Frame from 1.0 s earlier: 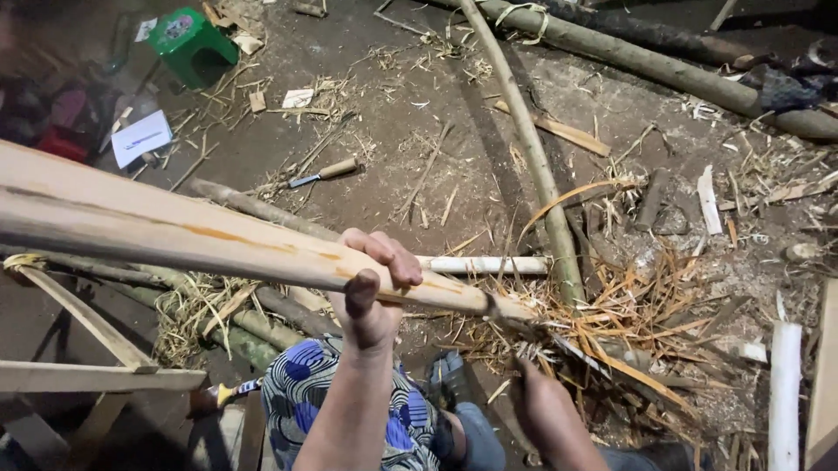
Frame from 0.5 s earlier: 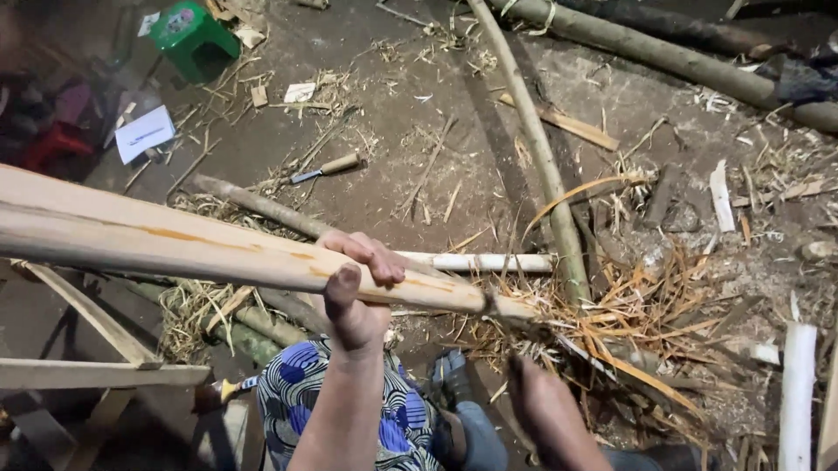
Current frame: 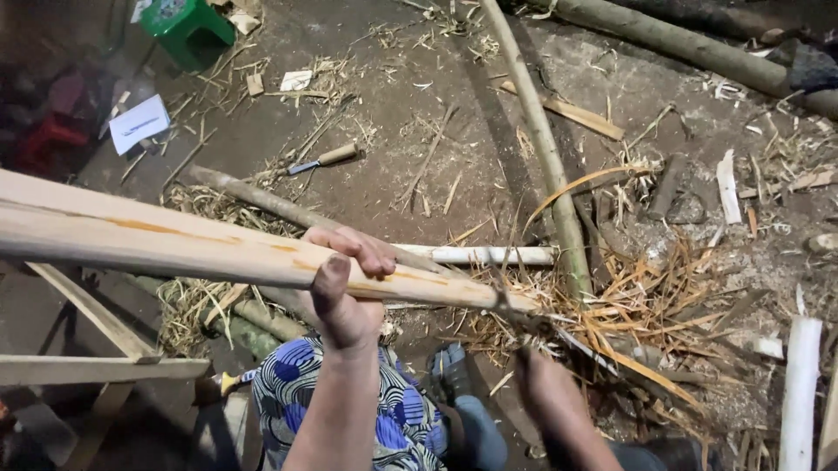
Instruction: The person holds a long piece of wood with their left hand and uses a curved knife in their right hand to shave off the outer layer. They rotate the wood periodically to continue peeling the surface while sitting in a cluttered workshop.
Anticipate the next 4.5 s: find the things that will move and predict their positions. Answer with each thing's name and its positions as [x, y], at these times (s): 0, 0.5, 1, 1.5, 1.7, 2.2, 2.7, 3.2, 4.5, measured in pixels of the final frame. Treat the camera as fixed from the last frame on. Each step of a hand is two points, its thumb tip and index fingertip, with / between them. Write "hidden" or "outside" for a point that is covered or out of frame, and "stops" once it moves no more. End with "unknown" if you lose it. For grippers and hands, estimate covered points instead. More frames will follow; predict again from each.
long peeled wooden pole: [268, 259] [267, 254] [269, 270] [266, 296] [255, 261] [252, 282] [264, 295] [274, 315] [247, 209]
curved knife: [508, 311] [516, 312] [492, 311] [489, 313] [543, 320] [517, 315] [520, 318] [521, 327] [550, 329]
left hand: [346, 257]/[350, 251] [364, 275]/[355, 242] [363, 281]/[359, 262] [341, 340]/[363, 274] [341, 309]/[359, 258] [324, 327]/[382, 276] [293, 353]/[398, 311] [295, 356]/[399, 336] [284, 275]/[369, 262]
right hand: [518, 358]/[516, 361] [521, 357]/[521, 371] [511, 378]/[515, 374] [513, 381]/[521, 387] [542, 360]/[543, 380] [525, 375]/[528, 373] [525, 376]/[527, 378] [525, 381]/[528, 383] [552, 376]/[558, 386]

